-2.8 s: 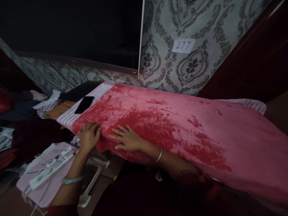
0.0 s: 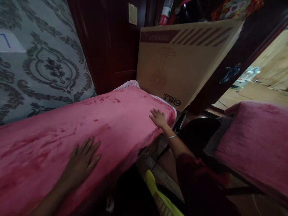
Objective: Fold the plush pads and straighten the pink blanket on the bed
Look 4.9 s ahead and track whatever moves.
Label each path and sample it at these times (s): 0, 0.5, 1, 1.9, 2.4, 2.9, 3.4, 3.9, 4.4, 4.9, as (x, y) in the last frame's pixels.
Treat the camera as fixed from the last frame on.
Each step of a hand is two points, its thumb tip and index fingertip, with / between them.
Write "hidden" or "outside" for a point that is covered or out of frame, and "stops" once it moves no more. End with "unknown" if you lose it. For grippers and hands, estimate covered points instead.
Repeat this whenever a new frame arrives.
left hand: (97, 155)/(98, 144) (95, 155)/(100, 139) (98, 153)/(100, 141) (40, 191)/(35, 176) outside outside outside outside outside unknown
right hand: (152, 116)/(152, 111) (163, 109)/(163, 107) unknown

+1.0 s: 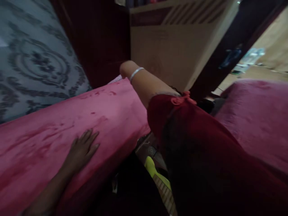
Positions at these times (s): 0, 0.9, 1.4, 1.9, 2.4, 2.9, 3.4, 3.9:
left hand: (94, 143)/(95, 133) (42, 181)/(36, 169) outside outside outside outside/(66, 210) outside unknown

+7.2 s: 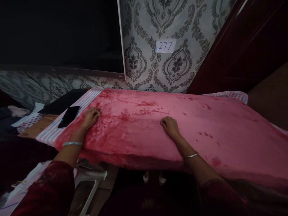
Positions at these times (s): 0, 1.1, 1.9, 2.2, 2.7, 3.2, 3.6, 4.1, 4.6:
pink plush blanket: (164, 123) (164, 122) (164, 122) (166, 122) (166, 123) (169, 126) (170, 125) (169, 127) (169, 129)
left hand: (99, 114)/(99, 115) (94, 111)/(95, 112) (94, 112)/(95, 112) (96, 112)/(97, 113) (96, 113)/(98, 114) (102, 119)/(101, 118) (103, 118)/(102, 119) (100, 122)/(99, 121) (89, 114)/(90, 114)
right hand: (162, 122)/(161, 124) (163, 120)/(159, 120) (162, 120)/(160, 122) (164, 118)/(162, 118) (157, 126)/(159, 127) (161, 125)/(161, 126) (166, 121)/(166, 122) (167, 128)/(167, 128) (166, 128)/(167, 128)

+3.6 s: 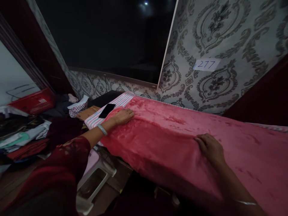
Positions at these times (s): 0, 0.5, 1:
left hand: (132, 117)/(131, 118) (129, 120)/(129, 119) (122, 111)/(123, 111)
right hand: (195, 137)/(194, 139) (195, 145)/(193, 146) (194, 145)/(193, 146)

